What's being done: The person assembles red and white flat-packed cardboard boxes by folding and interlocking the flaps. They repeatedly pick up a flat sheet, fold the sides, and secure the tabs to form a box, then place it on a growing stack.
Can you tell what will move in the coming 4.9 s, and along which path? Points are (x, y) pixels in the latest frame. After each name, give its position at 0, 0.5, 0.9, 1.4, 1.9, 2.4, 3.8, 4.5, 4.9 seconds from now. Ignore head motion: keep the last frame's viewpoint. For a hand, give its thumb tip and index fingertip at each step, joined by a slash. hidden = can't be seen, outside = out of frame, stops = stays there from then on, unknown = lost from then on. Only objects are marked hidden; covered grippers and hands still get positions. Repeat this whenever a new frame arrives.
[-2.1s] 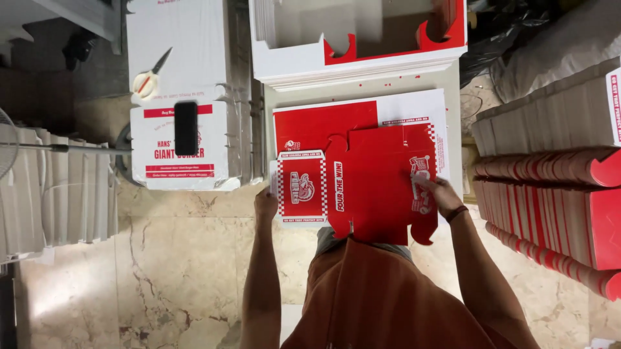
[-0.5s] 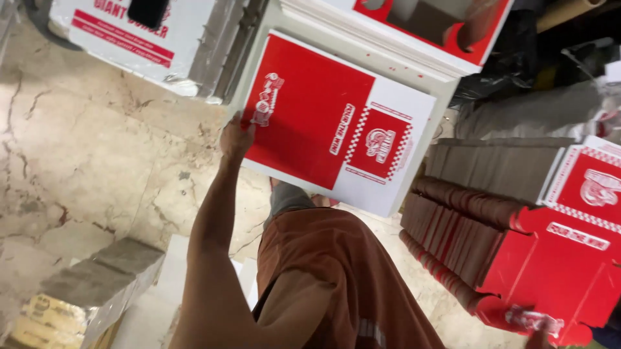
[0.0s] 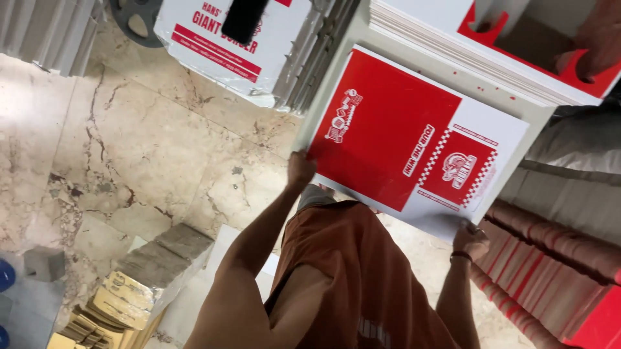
red and white printed box blank sheet: (408, 145) (414, 142) (412, 143) (411, 141) (414, 143) (400, 147) (414, 147) (418, 144) (396, 169)
left hand: (316, 161)/(312, 155) (315, 146)/(313, 144) (320, 154)/(312, 151) (323, 155)/(309, 144) (311, 146)/(310, 141) (300, 146)/(298, 134) (321, 146)/(312, 146) (314, 143)/(307, 141) (301, 174)/(297, 166)
right hand: (465, 219)/(467, 223) (460, 221)/(469, 225) (456, 212)/(468, 222) (454, 214)/(465, 222) (459, 217)/(459, 216) (431, 225)/(427, 220) (454, 220)/(462, 226) (463, 218)/(464, 219) (442, 237)/(440, 239)

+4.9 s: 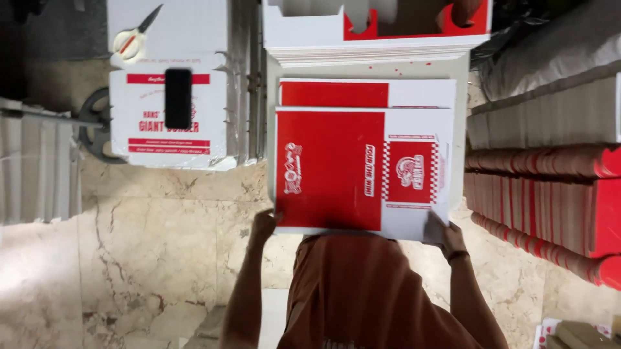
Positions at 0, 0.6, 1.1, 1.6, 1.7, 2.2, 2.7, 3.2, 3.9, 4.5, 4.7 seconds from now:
red and white printed box blank sheet: (361, 172) (384, 162) (370, 139) (359, 172) (362, 175) (358, 175) (356, 169) (359, 169) (367, 169) (363, 162) (366, 162)
left hand: (283, 214)/(278, 209) (218, 176)/(241, 163) (205, 109)/(220, 113) (282, 223)/(273, 207) (286, 223)/(275, 207) (410, 202)/(417, 165) (403, 188)/(419, 155) (403, 188)/(417, 155) (397, 188)/(416, 150) (377, 212)/(399, 182) (382, 208)/(405, 178)
right hand: (433, 212)/(434, 215) (563, 153)/(535, 151) (554, 98)/(534, 114) (445, 229)/(452, 220) (442, 228)/(444, 224) (429, 213)/(429, 216) (422, 213)/(429, 221) (434, 212)/(439, 224) (407, 123)/(425, 135) (403, 217)/(389, 221) (398, 208)/(397, 210)

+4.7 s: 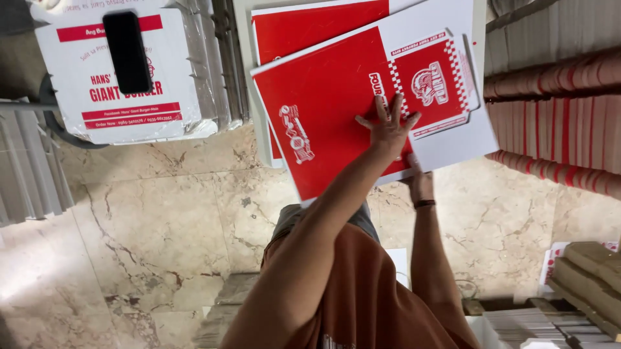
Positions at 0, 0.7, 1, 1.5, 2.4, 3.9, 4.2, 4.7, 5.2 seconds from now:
red and white printed box blank sheet: (369, 102) (374, 106) (377, 107) (375, 108) (378, 118) (366, 108) (369, 105) (378, 107) (377, 105)
left hand: (394, 153)/(418, 113) (353, 163)/(372, 131) (324, 180)/(348, 148) (316, 162)/(347, 140) (307, 106)/(298, 86) (446, 150)/(454, 107) (445, 149)/(457, 113) (421, 144)/(430, 119) (367, 167)/(386, 126)
right hand: (411, 151)/(409, 153) (396, 161)/(389, 177) (333, 187)/(334, 189) (341, 194)/(327, 195) (376, 175)/(368, 188) (469, 143)/(448, 154) (459, 155)/(453, 173) (474, 145)/(458, 161) (381, 168)/(378, 176)

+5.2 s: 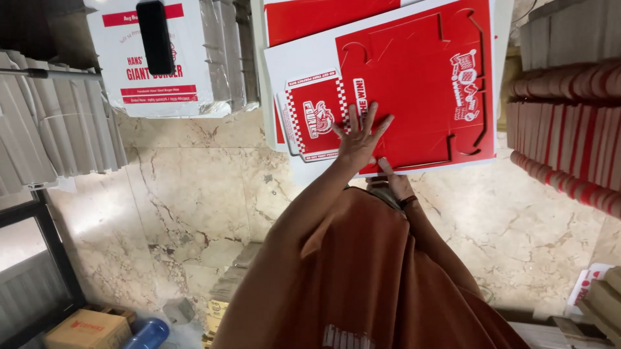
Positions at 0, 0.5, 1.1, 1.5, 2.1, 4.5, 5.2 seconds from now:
left hand: (370, 156)/(390, 117) (391, 141)/(397, 102) (385, 132)/(398, 92) (338, 138)/(365, 108) (346, 187)/(348, 141) outside outside
right hand: (376, 159)/(377, 167) (390, 153)/(375, 168) (389, 156)/(377, 172) (368, 156)/(370, 160) (374, 159)/(382, 157) outside outside

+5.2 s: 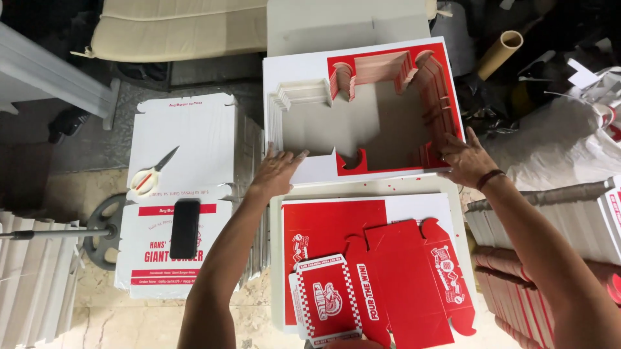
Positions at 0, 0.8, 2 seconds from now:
red and white printed box blank sheet: (386, 284) (386, 284) (395, 308)
red and white cardboard offcut frame: (361, 111) (360, 109) (368, 141)
left hand: (290, 186)/(303, 155) (278, 138)/(267, 140) (315, 328)/(311, 302)
right hand: (438, 175)/(442, 158) (449, 129)/(465, 132) (465, 309)/(462, 308)

